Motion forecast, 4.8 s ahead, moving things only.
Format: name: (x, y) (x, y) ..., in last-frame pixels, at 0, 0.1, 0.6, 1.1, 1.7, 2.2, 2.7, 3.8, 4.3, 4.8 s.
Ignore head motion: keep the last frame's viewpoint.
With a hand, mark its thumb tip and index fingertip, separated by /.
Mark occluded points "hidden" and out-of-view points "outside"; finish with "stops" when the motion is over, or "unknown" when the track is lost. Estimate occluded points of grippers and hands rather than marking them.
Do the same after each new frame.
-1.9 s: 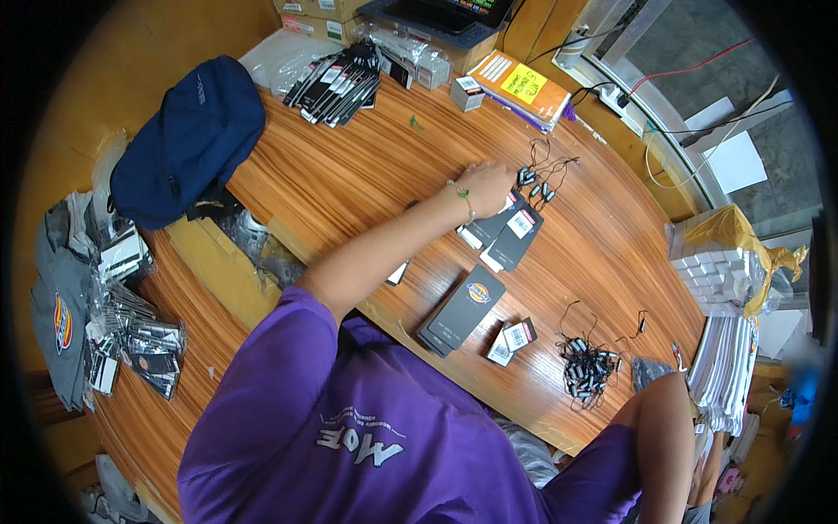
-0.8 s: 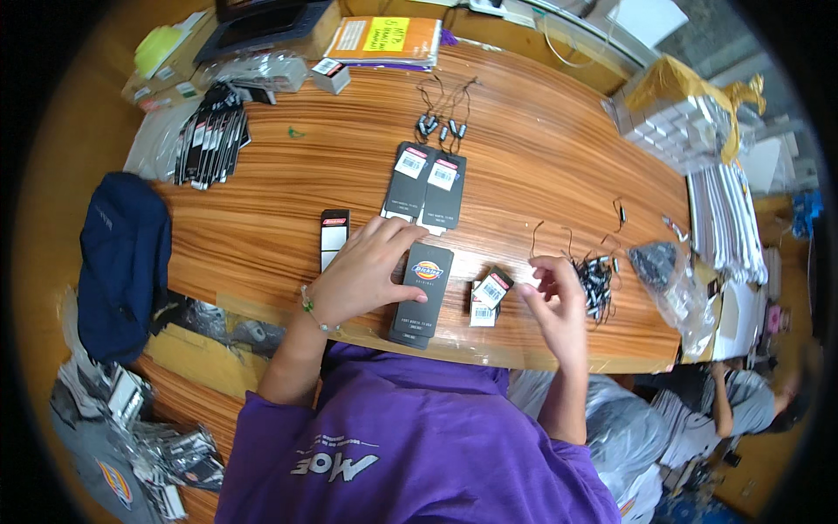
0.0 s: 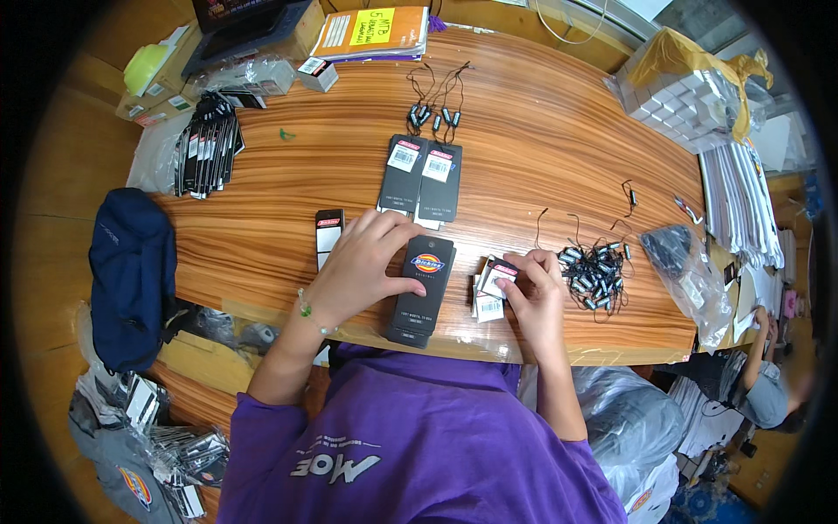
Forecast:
large black Dickies hang tag: (423, 286) (421, 283) (441, 293) (431, 275) (479, 276) (573, 313) (553, 341) (521, 216) (531, 204) (559, 211)
small barcode tag: (499, 278) (505, 278) (452, 278) (435, 260) (489, 271) (583, 314) (569, 343) (530, 208) (540, 201) hidden
black string with plastic seal: hidden hidden hidden (578, 255) (624, 246) (609, 271) (622, 267) hidden (534, 239) (546, 219)
left hand: (420, 287)/(418, 234) (423, 282)/(420, 243) (437, 285)/(446, 248) (423, 261)/(427, 226) (478, 269)/(487, 250) (579, 309)/(591, 298) (570, 342)/(579, 332) (518, 208)/(518, 187) (525, 215)/(528, 206) (562, 232)/(558, 215)
right hand: (504, 276)/(511, 257) (503, 280)/(507, 264) (475, 287)/(490, 250) (569, 257)/(573, 248) (629, 239)/(635, 235) (626, 279)/(633, 268) (656, 268)/(663, 255) (549, 215)/(556, 218) (552, 210)/(556, 210) (571, 210)/(570, 208)

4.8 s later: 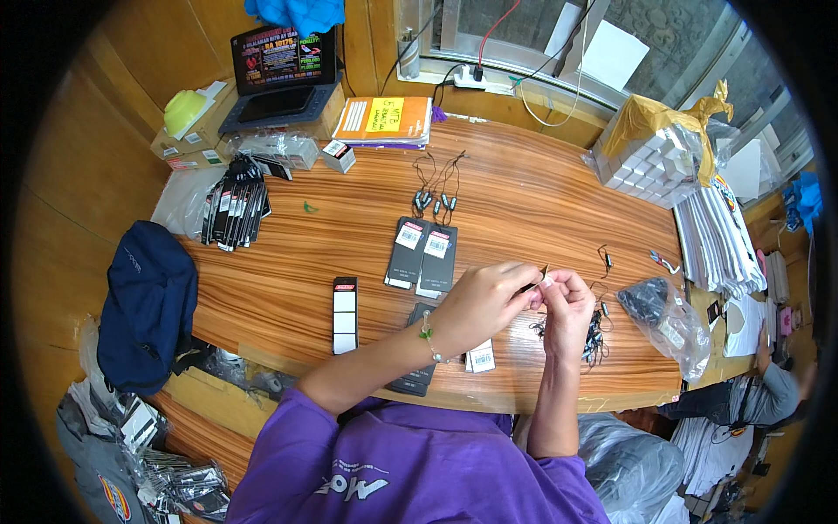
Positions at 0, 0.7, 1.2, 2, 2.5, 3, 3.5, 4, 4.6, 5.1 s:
large black Dickies hang tag: (533, 280) (528, 273) (534, 283) (499, 239) (506, 268) (513, 298) (476, 279) (485, 280) (497, 282) hidden
black string with plastic seal: (523, 288) (536, 268) (548, 271) (578, 273) (566, 289) (554, 279) hidden hidden hidden hidden
narrow black tag with white panels: (344, 316) (344, 316) (344, 316) (344, 316) (344, 316) (345, 311) (454, 258) (477, 241) (513, 249) (467, 197)
left hand: (536, 296)/(532, 284) (526, 277)/(528, 268) (533, 283)/(534, 273) (541, 294)/(560, 285) (361, 278)/(356, 248) (338, 295)/(333, 264) (463, 240)/(464, 226) (477, 247)/(482, 230) (504, 257)/(512, 243) (522, 258)/(533, 248)
right hand: (544, 279)/(544, 277) (538, 274)/(539, 272) (547, 276)/(559, 274) (625, 258)/(621, 254) (610, 255)/(616, 246) (581, 251)/(587, 237) (491, 241)/(500, 224) (500, 245)/(509, 224) (524, 246)/(531, 229) (549, 228)/(547, 232)

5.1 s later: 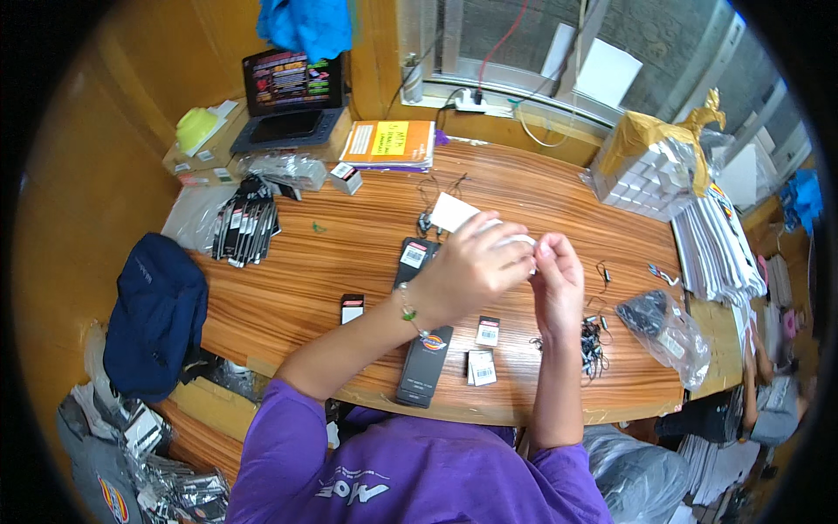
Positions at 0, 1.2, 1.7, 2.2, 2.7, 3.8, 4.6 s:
large black Dickies hang tag: hidden (480, 284) (480, 318) (486, 316) (477, 319) (471, 277) (440, 273)
small barcode tag: hidden (479, 272) (485, 290) (492, 307) (480, 313) (473, 259) (442, 253)
black string with plastic seal: hidden (524, 257) (497, 267) (495, 274) (491, 283) (509, 222) (463, 206)
narrow black tag with white panels: (463, 217) (459, 305) hidden hidden hidden (451, 312) (429, 304)
left hand: (517, 273)/(527, 264) (492, 283)/(483, 267) (486, 273)/(485, 260) (485, 270)/(485, 261) (481, 274)/(486, 275) (484, 267)/(481, 215) (444, 256)/(446, 237)
right hand: (543, 245)/(541, 249) (566, 233)/(565, 227) (511, 265)/(512, 258) (506, 277)/(513, 268) (497, 280)/(508, 270) (530, 190)/(516, 202) (494, 132)/(480, 139)

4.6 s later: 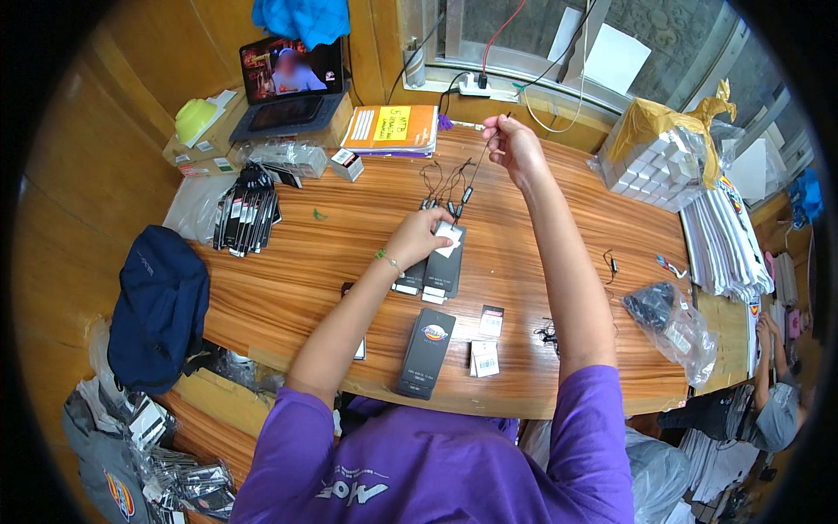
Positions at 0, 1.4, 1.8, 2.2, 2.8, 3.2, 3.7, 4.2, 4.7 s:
black string with plastic seal: (469, 193) (458, 211) stops
large black Dickies hang tag: (426, 352) (428, 349) (418, 340) (447, 342) (460, 334) (523, 333) (520, 336) (510, 321) (499, 278)
small barcode tag: (491, 321) (492, 314) (497, 312) (478, 327) (486, 315) (546, 321) (539, 329) (531, 310) (510, 270)
black string with plastic seal: hidden hidden hidden hidden (578, 311) (575, 305) (557, 308) (545, 283) (511, 295)
left hand: (450, 243)/(452, 224) (426, 352)/(430, 309) (421, 338)/(414, 309) (439, 337)/(443, 306) (450, 323)/(457, 293) (511, 327)/(524, 319) (516, 329)/(523, 320) (505, 312)/(515, 297) (489, 272)/(492, 253)
right hand: (502, 117)/(487, 124) (492, 328)/(506, 303) (502, 318)/(511, 302) (460, 336)/(478, 320) (582, 311)/(584, 303) (590, 310)/(585, 300) (616, 320)/(615, 308) (609, 284)/(611, 278) (524, 280)/(525, 275)

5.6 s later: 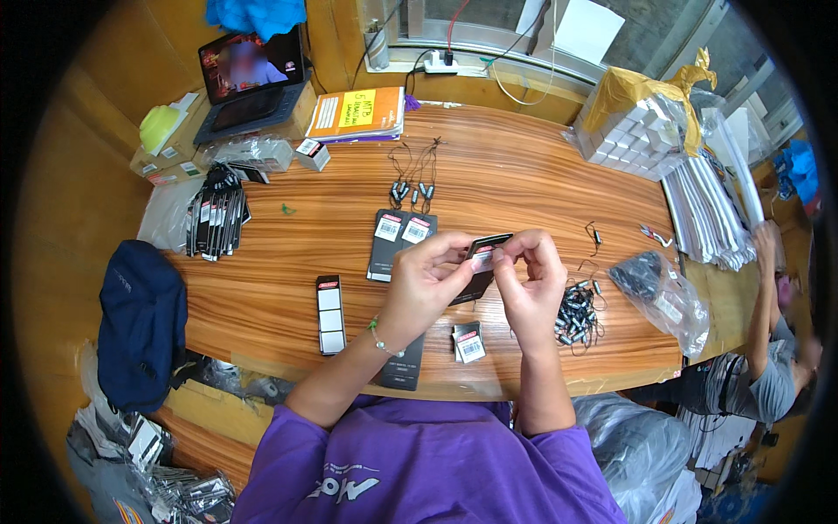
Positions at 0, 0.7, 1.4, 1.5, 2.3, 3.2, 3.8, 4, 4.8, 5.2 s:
large black Dickies hang tag: (477, 271) (500, 252) hidden hidden (481, 273) (436, 284) (460, 288) (460, 291) (473, 249) (481, 248)
small barcode tag: (483, 258) hidden hidden hidden hidden hidden hidden hidden (472, 242) hidden
black string with plastic seal: hidden (513, 243) (530, 236) (521, 241) (514, 249) (493, 237) (477, 227) (482, 224) (490, 213) (485, 222)
narrow black tag with white panels: (330, 314) (330, 314) (330, 314) (330, 314) (334, 314) (425, 248) (461, 234) (476, 230) (455, 239) (444, 244)
left hand: (473, 264)/(476, 243) (492, 264)/(501, 245) (484, 263)/(505, 244) (480, 266)/(502, 241) (336, 306)/(325, 274) (434, 224)/(429, 212) (457, 244)/(457, 232) (470, 247)/(467, 235) (451, 229)/(456, 224) (472, 249)/(464, 233)
right hand: (501, 255)/(507, 253) (512, 250)/(519, 242) (578, 214)/(577, 208) (592, 211)/(591, 203) (544, 223)/(546, 203) (465, 235)/(470, 218) (481, 233)/(487, 216) (487, 228)/(494, 208) (567, 191)/(560, 190) (555, 201)/(547, 193)

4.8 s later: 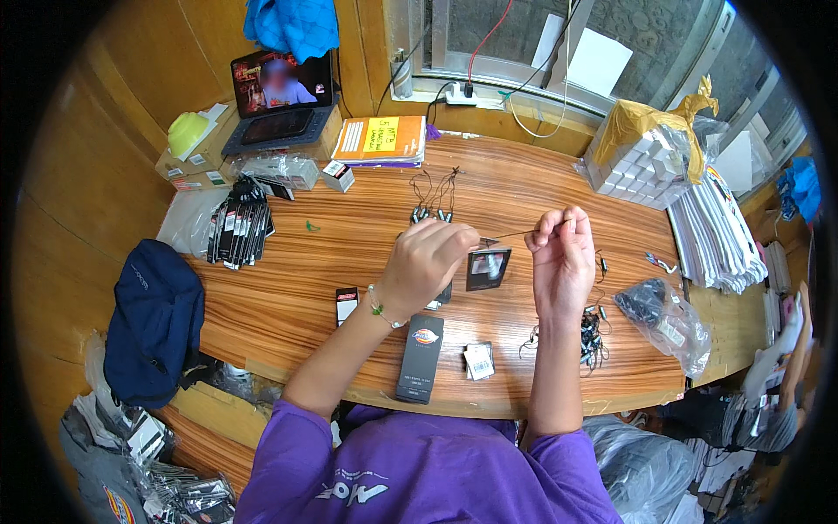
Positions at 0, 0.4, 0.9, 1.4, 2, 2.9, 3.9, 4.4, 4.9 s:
large black Dickies hang tag: (487, 270) (495, 268) (460, 280) (479, 305) (461, 307) (453, 262) (395, 260) (405, 268) (403, 268)
small barcode tag: (487, 263) hidden hidden hidden hidden (451, 248) (400, 245) (406, 251) (404, 251)
black string with plastic seal: (504, 237) (499, 245) (486, 251) (493, 268) (494, 282) (478, 209) (447, 192) (424, 206) (421, 208)
narrow black tag with white panels: (472, 259) (462, 263) (451, 301) hidden hidden hidden (369, 289) (395, 301) (395, 299)
left hand: (468, 251)/(473, 247) (487, 270)/(480, 255) (477, 257)/(474, 240) (483, 273)/(487, 258) (485, 287)/(489, 275) (458, 251)/(452, 211) (409, 234)/(412, 215) (410, 249)/(402, 238) (397, 269)/(390, 245)
right hand: (573, 218)/(567, 217) (562, 226)/(555, 220) (514, 249)/(518, 239) (503, 265)/(515, 255) (502, 278)/(510, 264) (499, 191)/(481, 202) (487, 130)/(478, 148) (446, 130)/(438, 143) (427, 145)/(423, 156)

